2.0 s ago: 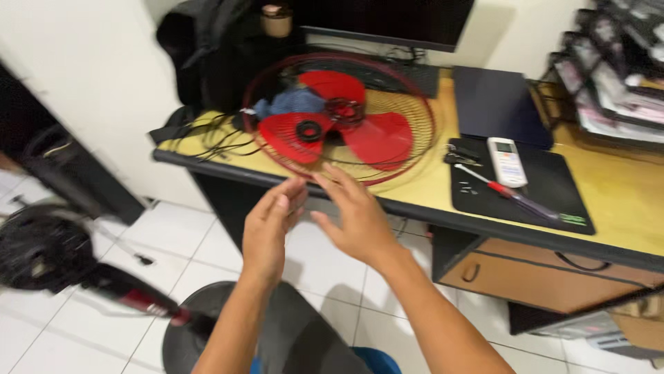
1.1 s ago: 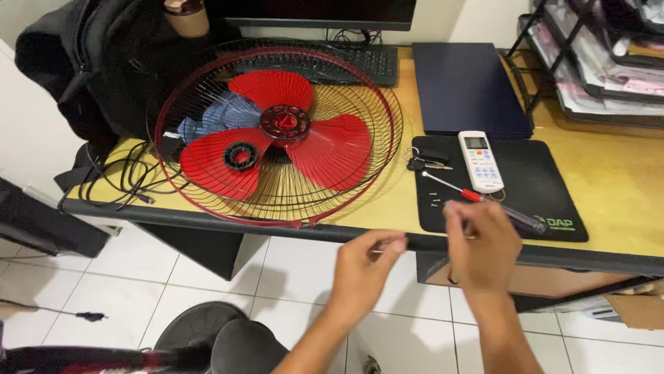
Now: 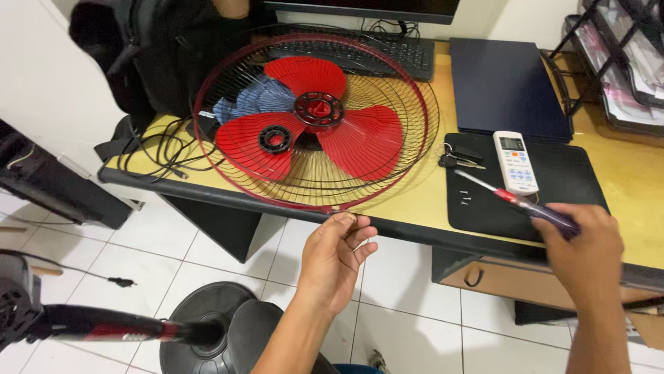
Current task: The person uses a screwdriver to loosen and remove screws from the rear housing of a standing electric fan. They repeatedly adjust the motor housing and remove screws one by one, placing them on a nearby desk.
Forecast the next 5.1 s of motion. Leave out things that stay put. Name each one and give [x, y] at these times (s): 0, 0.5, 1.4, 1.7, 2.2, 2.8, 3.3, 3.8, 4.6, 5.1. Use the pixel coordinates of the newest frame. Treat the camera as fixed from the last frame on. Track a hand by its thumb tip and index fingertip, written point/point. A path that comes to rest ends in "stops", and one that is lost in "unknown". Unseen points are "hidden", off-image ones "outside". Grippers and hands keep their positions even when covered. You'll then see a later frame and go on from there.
screwdriver with clear purple handle and red collar: [521, 203] [348, 289] [222, 346] outside outside outside [61, 360] [10, 368] outside outside
small silver screw: [319, 247] [196, 267] [62, 353] [17, 365] outside outside outside outside outside outside
left hand: [345, 220]/[351, 220] [181, 269]/[192, 268] [50, 355]/[66, 350] outside/[24, 358] outside outside outside outside [34, 338]/outside [36, 331]/outside
right hand: [541, 222]/[555, 215] [380, 316]/[383, 284] [255, 368]/[241, 349] outside outside outside outside/[91, 348] outside outside outside

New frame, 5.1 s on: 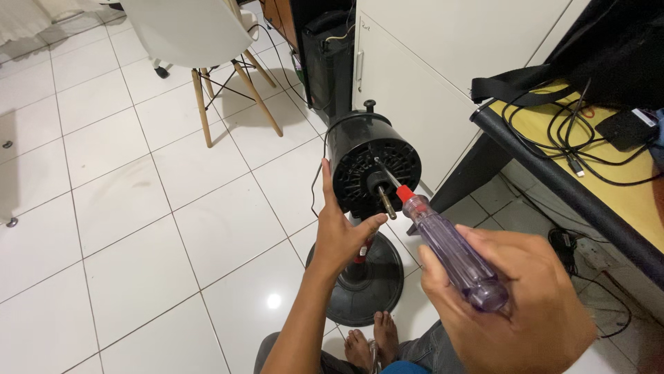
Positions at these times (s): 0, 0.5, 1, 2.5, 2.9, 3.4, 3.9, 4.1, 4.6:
screwdriver with clear purple handle and red collar: [436, 231] [422, 235] [416, 228] [421, 227] [424, 227] [409, 230] [407, 236] [412, 236] [423, 230]
right hand: [422, 258]/[483, 232] [421, 275]/[452, 242] [424, 281]/[415, 253] [423, 284]/[409, 263] [436, 290]/[430, 254] [416, 291]/[411, 251] [408, 295]/[390, 274] [419, 289]/[400, 267] [417, 284]/[441, 249]

